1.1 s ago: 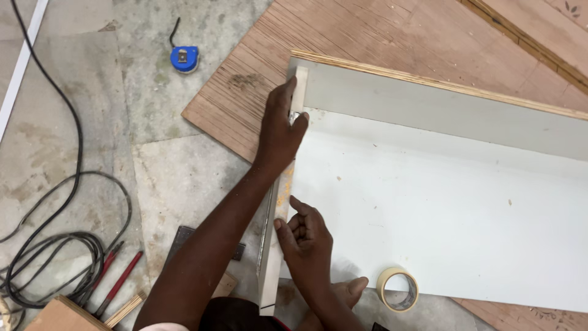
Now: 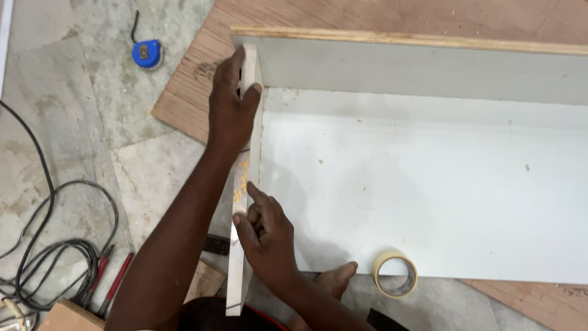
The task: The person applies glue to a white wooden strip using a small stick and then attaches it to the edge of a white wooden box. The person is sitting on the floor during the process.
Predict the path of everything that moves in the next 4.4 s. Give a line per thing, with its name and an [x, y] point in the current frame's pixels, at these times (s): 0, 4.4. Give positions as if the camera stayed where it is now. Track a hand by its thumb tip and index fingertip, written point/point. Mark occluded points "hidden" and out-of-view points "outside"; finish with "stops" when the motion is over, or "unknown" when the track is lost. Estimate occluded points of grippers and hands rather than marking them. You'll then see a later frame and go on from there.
long white edging strip: [242, 179] [210, 143]
left hand: [257, 88]/[239, 50] [236, 173]/[209, 140]
right hand: [235, 216]/[249, 183] outside

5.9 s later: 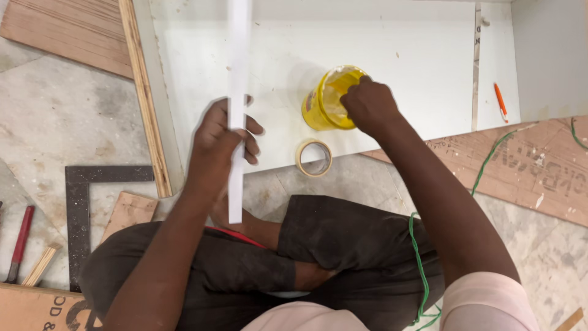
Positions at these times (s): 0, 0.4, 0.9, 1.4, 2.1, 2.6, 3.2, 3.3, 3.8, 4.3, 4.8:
long white edging strip: [238, 87] [261, 92] [289, 86] [314, 124] [310, 120] [286, 124] [270, 143] [269, 143] [266, 140] [257, 142] [258, 150]
small glue spreader stick: hidden [350, 105] [363, 97] [381, 86] [377, 80] [363, 78] [329, 41] [324, 35] [308, 41] [319, 66] [326, 8]
left hand: [241, 131]/[247, 101] [256, 136]/[264, 111] [280, 119]/[287, 103] [305, 148]/[313, 122] [304, 141]/[309, 122] [290, 127]/[293, 100] [271, 133]/[277, 76] [271, 133]/[277, 75] [267, 118]/[278, 78] [254, 112]/[266, 73] [259, 117]/[274, 76]
right hand: [353, 109]/[350, 107] [373, 103]/[375, 106] [383, 114]/[378, 113] [398, 105]/[394, 100] [383, 101]/[381, 93] [375, 101]/[368, 101] [344, 77]/[352, 72] [340, 73]/[346, 67] [317, 87]/[324, 75] [340, 93]/[341, 83] [354, 39]/[347, 25]

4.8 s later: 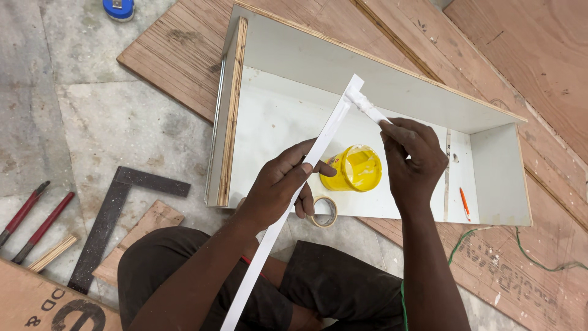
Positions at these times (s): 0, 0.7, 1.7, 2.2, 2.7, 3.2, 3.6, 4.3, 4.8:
small glue spreader stick: [371, 110] [382, 107] [387, 110] [388, 111] [414, 79] [396, 101] [404, 107] [398, 103] [393, 100]
right hand: [384, 133]/[384, 124] [397, 125]/[398, 120] [400, 134]/[402, 126] [403, 130]/[403, 126] [428, 112]/[432, 103] [418, 126]/[415, 116] [419, 130]/[421, 127] [408, 129]/[414, 116] [408, 127]/[411, 116]

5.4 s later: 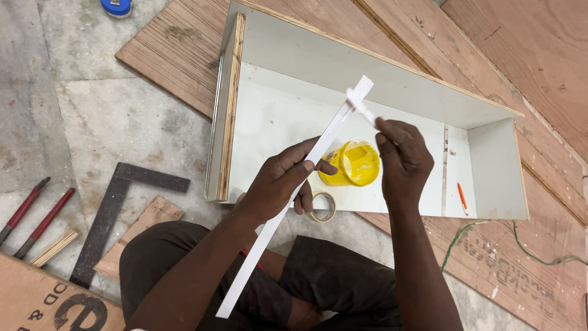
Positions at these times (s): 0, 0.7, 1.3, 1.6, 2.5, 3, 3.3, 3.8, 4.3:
long white edging strip: [296, 189] [292, 188] [294, 186] [294, 185] [292, 182] [296, 169] [300, 169] [298, 164] [303, 150]
small glue spreader stick: [365, 111] [350, 118] [350, 120] [350, 110] [330, 131] [349, 124] [329, 130] [333, 124] [335, 135]
left hand: [308, 163]/[323, 138] [306, 159]/[321, 138] [304, 158]/[318, 132] [305, 157]/[320, 133] [302, 154]/[312, 146] [301, 158]/[307, 149] [304, 157]/[312, 149] [301, 155]/[311, 144] [300, 153]/[308, 135]
right hand: [378, 136]/[380, 123] [354, 143]/[357, 128] [362, 149]/[364, 134] [361, 136]/[362, 121] [336, 153]/[338, 139] [363, 152]/[364, 139] [344, 155]/[343, 142] [349, 150]/[348, 136] [344, 159]/[344, 144]

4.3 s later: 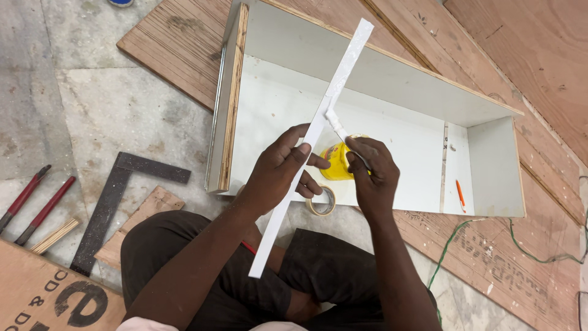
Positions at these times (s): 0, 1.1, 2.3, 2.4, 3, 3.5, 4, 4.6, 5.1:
long white edging strip: [308, 145] [314, 146] [315, 136] [315, 135] [313, 137] [316, 133] [318, 131] stops
small glue spreader stick: [340, 131] [336, 121] [353, 116] [348, 120] [337, 117] [334, 122] [329, 126] [354, 111] [361, 121]
left hand: [304, 148]/[313, 130] [307, 153]/[322, 142] [307, 145]/[315, 140] [306, 145]/[316, 141] [306, 145]/[315, 139] [305, 146]/[315, 140] [301, 149]/[318, 145] [306, 150]/[315, 147] [304, 154]/[321, 137]
right hand: [348, 155]/[349, 140] [354, 149]/[351, 134] [361, 148]/[364, 134] [356, 148]/[358, 134] [347, 147]/[346, 132] [350, 149]/[346, 136] [352, 155]/[347, 142] [361, 139]/[364, 125] [372, 151]/[373, 137]

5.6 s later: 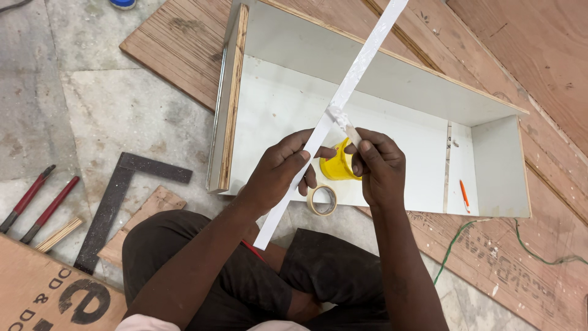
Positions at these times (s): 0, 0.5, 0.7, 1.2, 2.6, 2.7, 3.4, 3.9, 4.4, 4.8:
long white edging strip: [326, 121] [324, 121] [325, 120] [324, 121] [335, 119] [335, 119] [331, 113] [325, 108] [334, 105] [333, 104]
small glue spreader stick: [346, 125] [371, 117] [357, 118] [349, 114] [378, 91] [369, 96] [342, 124] [339, 131] [352, 113] [337, 125]
right hand: [365, 142]/[358, 133] [385, 145]/[383, 133] [366, 150]/[368, 136] [360, 140]/[359, 127] [397, 116]/[394, 103] [394, 120]/[388, 108] [365, 142]/[362, 133] [352, 153]/[352, 141] [369, 140]/[367, 126] [364, 149]/[357, 137]

